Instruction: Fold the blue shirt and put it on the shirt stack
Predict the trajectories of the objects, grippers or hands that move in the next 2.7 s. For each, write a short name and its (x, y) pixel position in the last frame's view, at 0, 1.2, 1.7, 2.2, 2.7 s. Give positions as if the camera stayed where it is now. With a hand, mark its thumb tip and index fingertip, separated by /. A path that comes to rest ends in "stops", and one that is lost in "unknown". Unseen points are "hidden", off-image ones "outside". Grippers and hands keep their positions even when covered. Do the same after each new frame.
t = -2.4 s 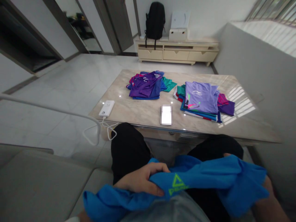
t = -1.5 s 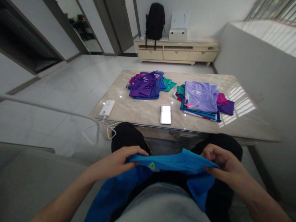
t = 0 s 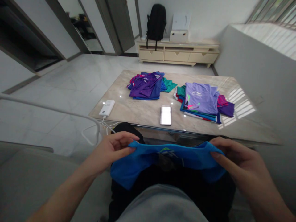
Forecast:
blue shirt with green logo: (170, 154) (176, 154) (174, 155) (172, 156) (163, 151)
left hand: (136, 149)/(138, 140) (173, 158)/(174, 157) (175, 162)/(173, 160) (175, 162)/(174, 155) (169, 169)/(187, 158)
right hand: (210, 150)/(209, 145) (186, 164)/(186, 158) (181, 165)/(180, 160) (179, 166)/(177, 158) (180, 162)/(178, 158)

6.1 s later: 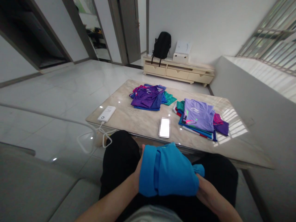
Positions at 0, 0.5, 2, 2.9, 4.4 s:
blue shirt with green logo: (169, 171) (167, 165) (170, 166) (170, 167) (197, 112)
left hand: (146, 144)/(172, 161) (145, 145)/(169, 158) (155, 155)/(150, 143) (149, 146)/(154, 146) (145, 107)/(144, 103)
right hand: (192, 175)/(182, 176) (183, 166)/(176, 166) (187, 166)/(187, 153) (197, 162)/(195, 161) (224, 160)/(221, 156)

